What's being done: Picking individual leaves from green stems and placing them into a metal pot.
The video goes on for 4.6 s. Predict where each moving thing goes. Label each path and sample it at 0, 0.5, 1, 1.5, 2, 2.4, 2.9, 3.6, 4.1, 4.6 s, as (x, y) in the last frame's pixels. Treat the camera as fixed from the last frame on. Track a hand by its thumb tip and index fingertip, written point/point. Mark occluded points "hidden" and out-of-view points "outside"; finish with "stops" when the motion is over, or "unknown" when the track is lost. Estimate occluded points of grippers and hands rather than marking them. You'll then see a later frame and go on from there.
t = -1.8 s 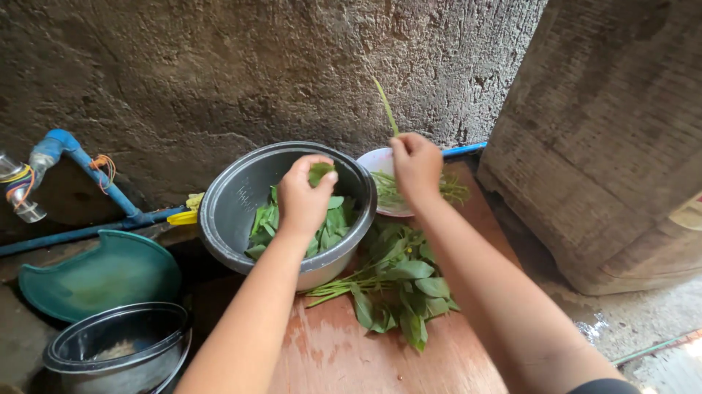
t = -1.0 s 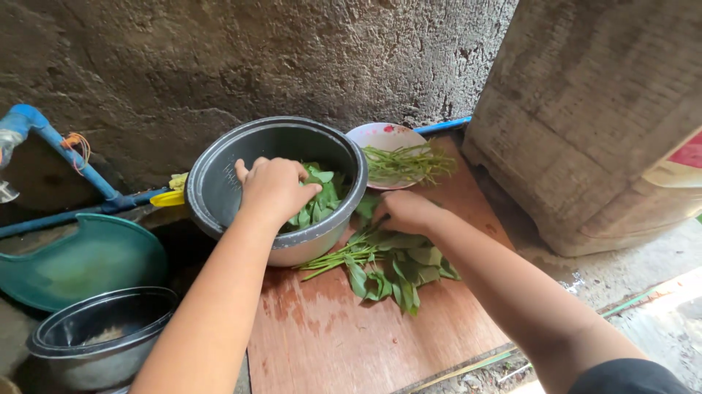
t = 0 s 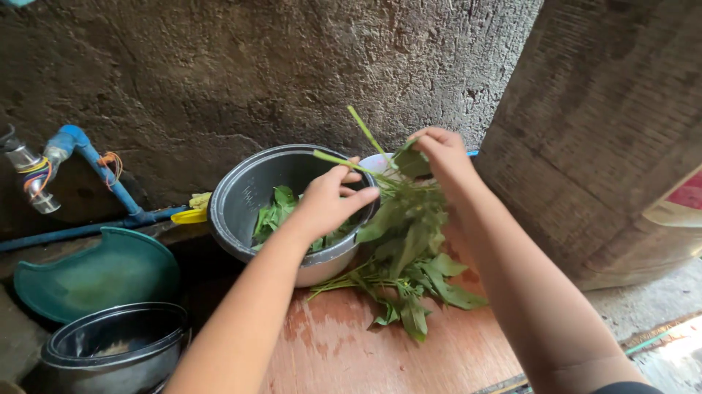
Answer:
long green vegetable stem: (378, 178) (318, 170) (298, 187) (286, 196) (286, 195) (282, 196) (283, 191) (285, 195) (289, 195) (279, 189)
leafy green stem: (400, 173) (432, 174) (418, 191) (401, 212) stops
left hand: (373, 192)/(357, 161) (279, 143)/(297, 146) (270, 162)/(283, 160) (283, 176)/(278, 168) (286, 185)/(281, 177) (282, 182)/(276, 173) (286, 182)/(274, 173) (288, 188)/(281, 178) (291, 188)/(285, 183) (272, 178)/(267, 170)
right hand: (418, 140)/(409, 142) (463, 139)/(453, 141) (366, 167)/(357, 158) (294, 189)/(291, 183) (303, 187)/(303, 184) (324, 169)/(322, 168) (292, 196)/(290, 185) (297, 194)/(299, 197) (300, 190)/(301, 197) (321, 174)/(311, 173)

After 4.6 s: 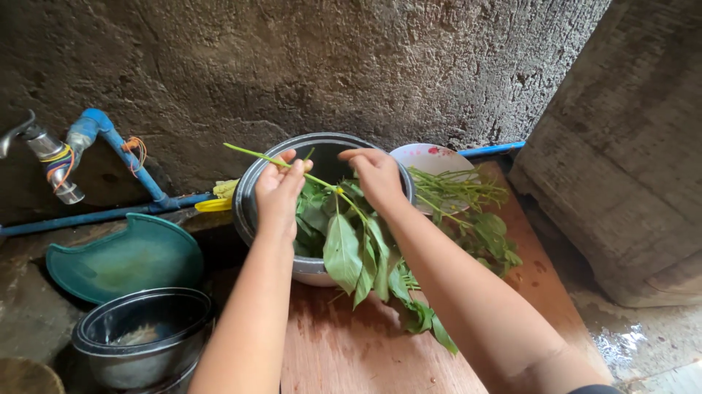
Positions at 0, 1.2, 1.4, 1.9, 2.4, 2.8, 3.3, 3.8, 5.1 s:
long green vegetable stem: (307, 176) (298, 163) (284, 156) (299, 165) (321, 151) (279, 147) (271, 149) (262, 147) (260, 153)
left hand: (300, 164)/(295, 154) (315, 163)/(324, 169) (294, 165)/(305, 174) (323, 170)/(322, 178) (330, 175)/(334, 184) (296, 157)/(302, 169) (286, 153)/(297, 169) (275, 152)/(289, 171) (271, 154)/(284, 173)
right hand: (354, 160)/(342, 157) (361, 162)/(352, 158) (338, 178)/(331, 165) (329, 185)/(332, 181) (340, 180)/(341, 190) (327, 198)/(323, 191) (325, 204)/(327, 202) (345, 175)/(344, 155) (359, 171)/(359, 180)

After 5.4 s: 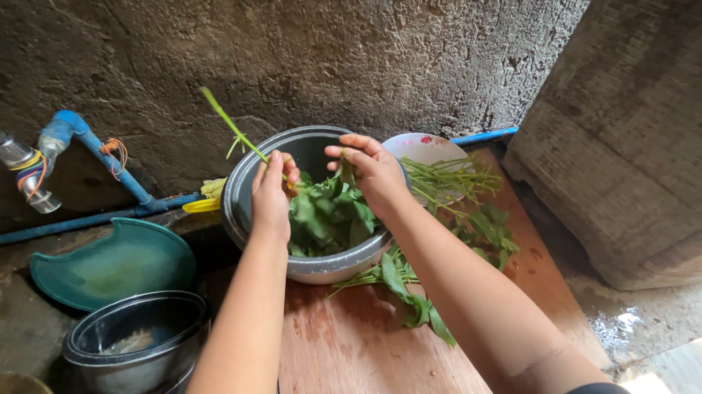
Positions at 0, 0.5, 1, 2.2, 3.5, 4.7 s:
long green vegetable stem: (250, 146) (255, 154) (257, 148) (246, 146) (393, 140) hidden
left hand: (274, 153)/(289, 161) (281, 154)/(292, 159) (287, 155)/(299, 164) (270, 154)/(291, 159) (301, 185)/(308, 168) (371, 192)/(381, 187)
right hand: (348, 150)/(344, 140) (321, 180)/(315, 168) (320, 184)/(315, 182) (312, 190)/(304, 173) (448, 136)/(441, 124) (466, 170)/(457, 165)

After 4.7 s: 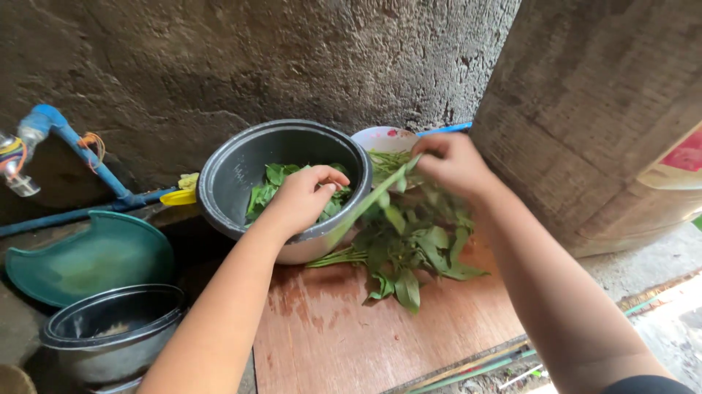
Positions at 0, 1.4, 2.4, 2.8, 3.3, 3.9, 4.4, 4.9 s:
green stem with drooping leaf: (375, 197) (277, 136) (278, 136) (275, 132) (240, 134) (260, 135) (251, 135) (251, 133)
large handful of green leaves: hidden hidden hidden hidden (311, 213) (304, 206) (297, 135) (299, 191)
left hand: (335, 186)/(344, 182) (282, 159)/(281, 150) (278, 159)/(280, 156) (281, 159)/(273, 152) (266, 147)/(272, 145) (265, 162)/(267, 155) (259, 162)/(264, 153) (259, 162)/(263, 153)
right hand: (419, 166)/(412, 162) (289, 163)/(289, 163) (300, 161)/(296, 158) (282, 171)/(285, 159) (292, 174)/(285, 171) (336, 244)/(292, 219) (296, 132)/(292, 128) (319, 183)/(304, 163)

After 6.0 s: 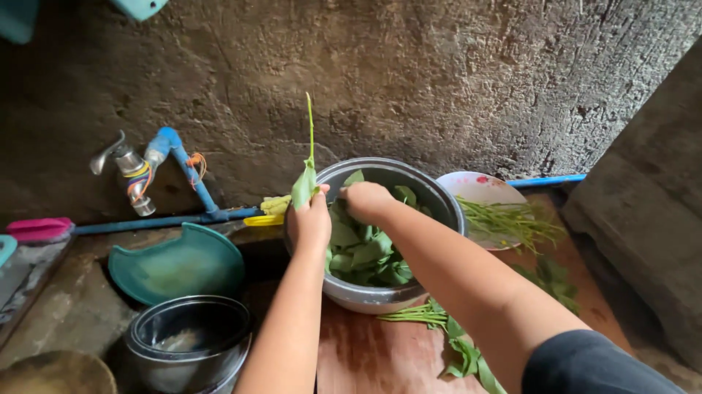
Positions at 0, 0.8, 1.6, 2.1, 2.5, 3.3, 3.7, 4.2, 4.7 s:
green stem with drooping leaf: (311, 162) (354, 164) (317, 163) (318, 164) (301, 157) (331, 151) (352, 158) (352, 159) (346, 157)
short leafy green sprig: hidden (373, 193) (367, 191) (375, 171) (436, 130) (411, 247) hidden hidden hidden
left hand: (319, 191)/(324, 188) (353, 193)/(350, 192) (339, 182)/(344, 185) (338, 178)/(345, 176) (331, 174)/(330, 170) (339, 186)/(346, 175) (352, 190)/(360, 181) (367, 183)/(380, 172) (361, 182)/(379, 175)
right hand: (351, 208)/(343, 201) (381, 181)/(381, 175) (380, 200)/(385, 191) (383, 176)/(384, 181) (451, 113)/(445, 127) (403, 204)/(391, 211) (408, 202)/(404, 200) (378, 200)/(370, 195) (380, 211)/(365, 199)

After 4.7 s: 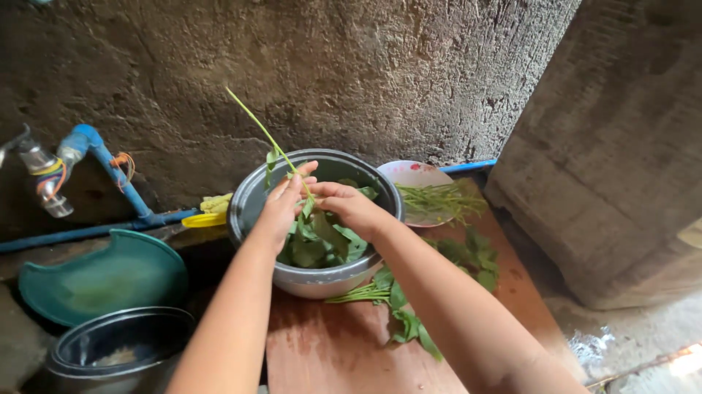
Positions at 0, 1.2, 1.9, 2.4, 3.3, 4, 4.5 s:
green stem with drooping leaf: (279, 150) (295, 161) (280, 148) (284, 145) (268, 138) (284, 142) (254, 164)
left hand: (296, 174)/(314, 167) (313, 193)/(304, 204) (303, 185)/(310, 194) (305, 185)/(311, 195) (291, 178)/(300, 187) (303, 181)/(310, 195) (265, 175)/(277, 191)
right hand: (317, 201)/(301, 191) (324, 201)/(325, 197) (317, 204)/(308, 197) (320, 204)/(321, 206) (324, 203)/(311, 192) (326, 199)/(319, 202) (344, 191)/(341, 202)

